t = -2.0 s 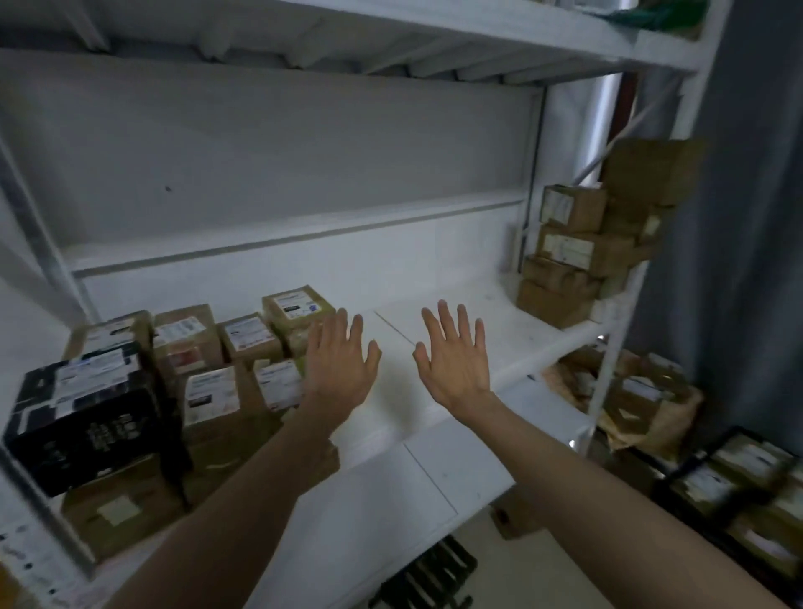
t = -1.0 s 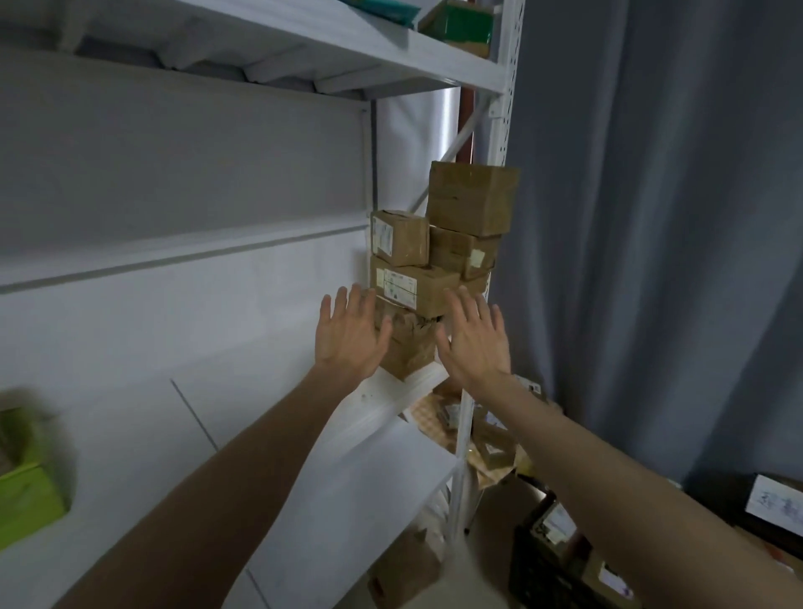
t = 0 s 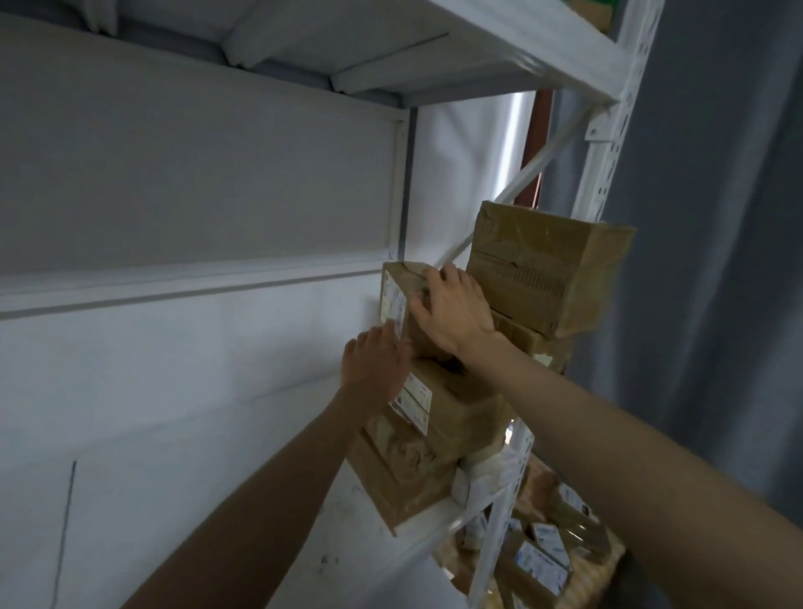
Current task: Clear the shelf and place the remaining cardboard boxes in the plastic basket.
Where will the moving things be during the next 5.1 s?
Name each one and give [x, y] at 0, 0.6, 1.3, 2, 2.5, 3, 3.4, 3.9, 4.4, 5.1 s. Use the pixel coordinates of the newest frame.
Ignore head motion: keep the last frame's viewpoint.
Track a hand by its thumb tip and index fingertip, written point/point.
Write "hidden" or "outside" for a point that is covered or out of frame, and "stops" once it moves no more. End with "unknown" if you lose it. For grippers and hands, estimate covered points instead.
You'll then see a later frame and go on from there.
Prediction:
small cardboard box with white label and yellow note: [409, 305] [411, 268] [368, 318] [379, 599] outside outside outside outside outside outside
left hand: [405, 336]/[392, 325] [399, 274]/[367, 266] [362, 341]/[312, 311] outside/[316, 583] outside outside outside outside outside outside/[665, 571]
right hand: [414, 290]/[427, 276] [447, 260]/[457, 267] [398, 340]/[397, 317] outside/[411, 575] outside outside outside outside outside outside/[763, 572]

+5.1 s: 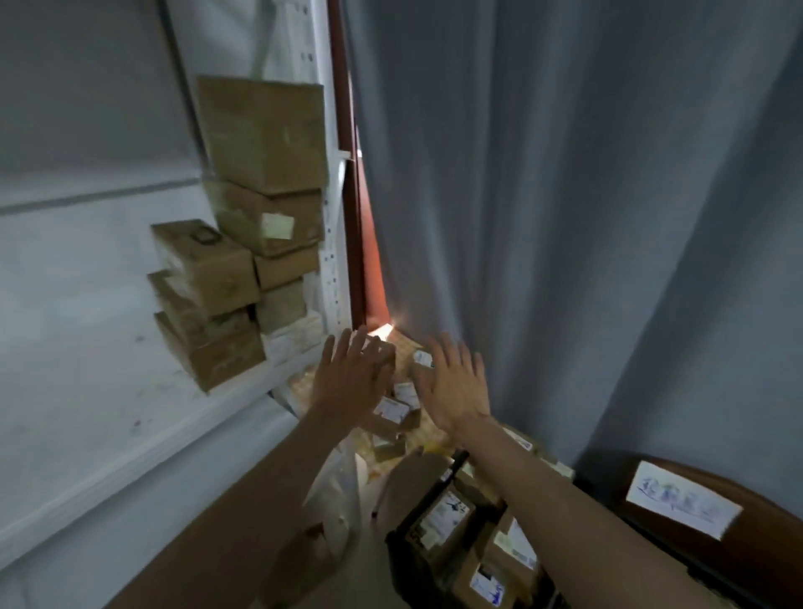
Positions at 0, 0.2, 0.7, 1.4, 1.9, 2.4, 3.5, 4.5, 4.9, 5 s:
long cardboard box with red writing on label: [205, 264] [205, 264] [205, 264] [195, 253] [151, 216] [97, 250] [214, 421] outside outside outside
left hand: [381, 372]/[373, 352] [325, 360]/[310, 341] [182, 298]/[160, 273] [184, 250]/[185, 264] [126, 239]/[135, 233] [51, 271]/[79, 271] [191, 472]/[189, 450] outside outside outside
right hand: [419, 364]/[430, 334] [359, 349]/[368, 316] [231, 278]/[241, 262] [215, 245]/[219, 244] [177, 225]/[191, 226] [155, 259]/[138, 267] [235, 458]/[235, 426] outside outside outside

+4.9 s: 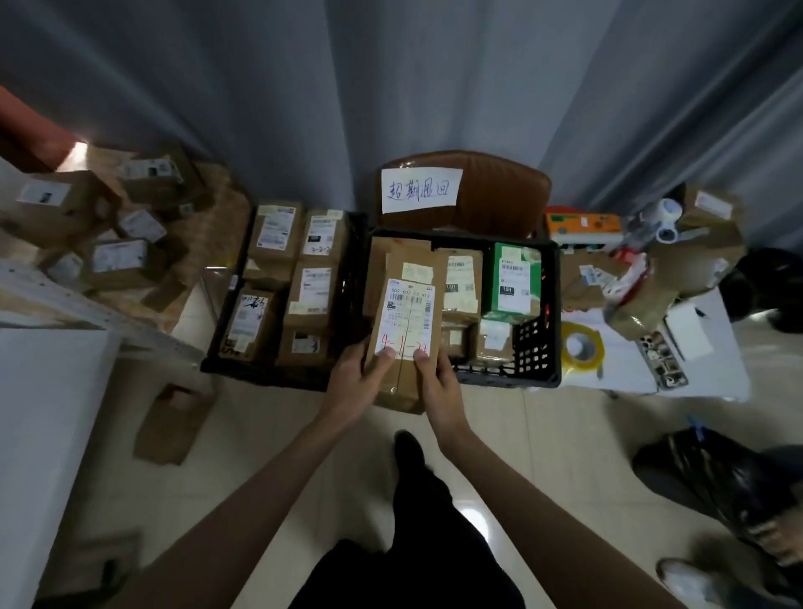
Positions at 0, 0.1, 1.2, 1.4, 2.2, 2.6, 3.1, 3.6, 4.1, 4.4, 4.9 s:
long cardboard box with red writing on label: [406, 329] [437, 322] [493, 332] [486, 323] [490, 327] [491, 332] [489, 322] hidden hidden hidden hidden
left hand: [394, 348]/[388, 334] [419, 339]/[413, 329] [457, 339]/[458, 330] [446, 322]/[428, 312] [461, 321]/[446, 314] [461, 331]/[443, 324] [404, 247]/[388, 240] outside outside outside outside
right hand: [419, 351]/[415, 337] [443, 347]/[440, 336] [539, 307]/[537, 320] [535, 314]/[540, 321] [532, 335]/[535, 341] [533, 341]/[543, 334] [462, 238]/[467, 220] [98, 203]/[102, 179] outside outside outside

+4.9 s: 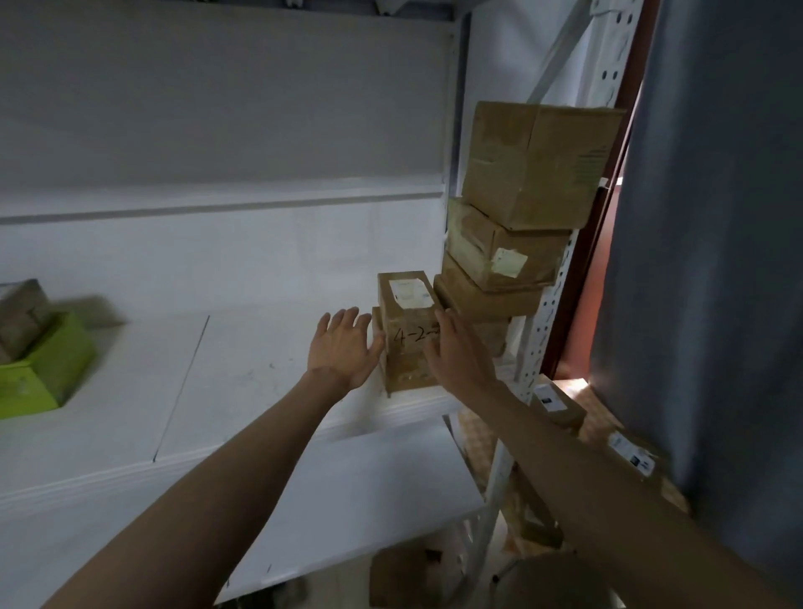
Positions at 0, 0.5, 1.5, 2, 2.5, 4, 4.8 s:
narrow cardboard box marked 4-2-2: [409, 311] [407, 305] [369, 296] [249, 338] [0, 416] outside outside
left hand: [380, 330]/[366, 313] [400, 301]/[387, 314] [367, 320]/[328, 302] [224, 354]/[226, 348] outside outside [10, 477]/[23, 435]
right hand: [430, 335]/[441, 310] [428, 311]/[434, 300] [375, 318]/[393, 307] [255, 349]/[274, 330] [6, 427]/[24, 403] outside [68, 479]/[105, 430]

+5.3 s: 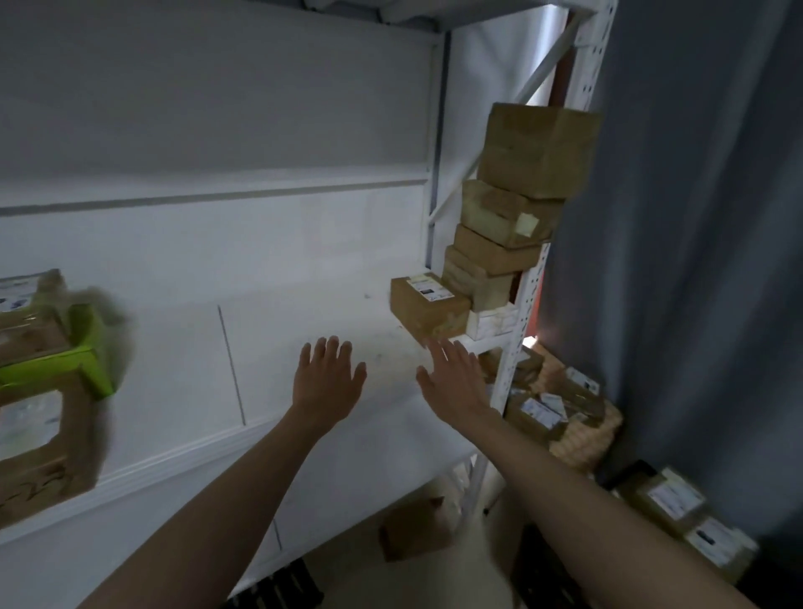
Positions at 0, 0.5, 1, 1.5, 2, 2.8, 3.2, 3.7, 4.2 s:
cardboard box with 070 label: [429, 308] [429, 308] [429, 308] [423, 312] [400, 322] [448, 332] [526, 390] [608, 497] [635, 522]
left hand: [361, 363]/[345, 342] [423, 328]/[404, 315] [426, 296]/[410, 295] [420, 302]/[408, 302] [397, 306]/[390, 312] [446, 329]/[429, 318] [522, 385]/[507, 370] [600, 481]/[585, 465] [627, 511]/[614, 500]
right hand: [422, 364]/[431, 335] [475, 334]/[483, 314] [453, 301]/[457, 288] [447, 292]/[450, 290] [421, 300]/[426, 303] [472, 332]/[479, 316] [548, 395]/[562, 383] [626, 506]/[644, 512] [654, 523]/[662, 542]

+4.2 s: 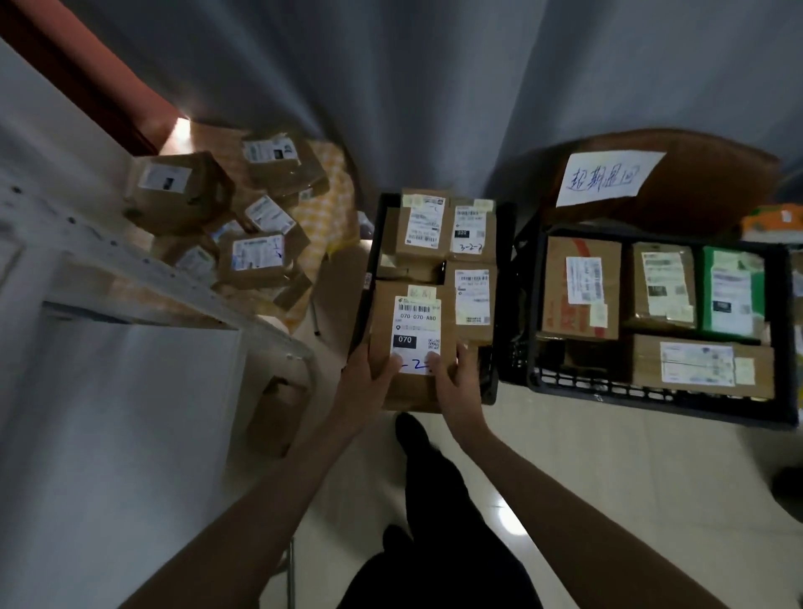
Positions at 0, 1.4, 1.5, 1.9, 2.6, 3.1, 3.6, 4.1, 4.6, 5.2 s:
cardboard box with 070 label: [413, 342] [410, 309] stops
left hand: [400, 354]/[383, 338] [362, 285]/[346, 275] [336, 285]/[318, 269] [79, 399]/[46, 361] unknown
right hand: [428, 349]/[443, 340] [416, 284]/[426, 261] [393, 279]/[402, 255] [156, 358]/[154, 278] unknown

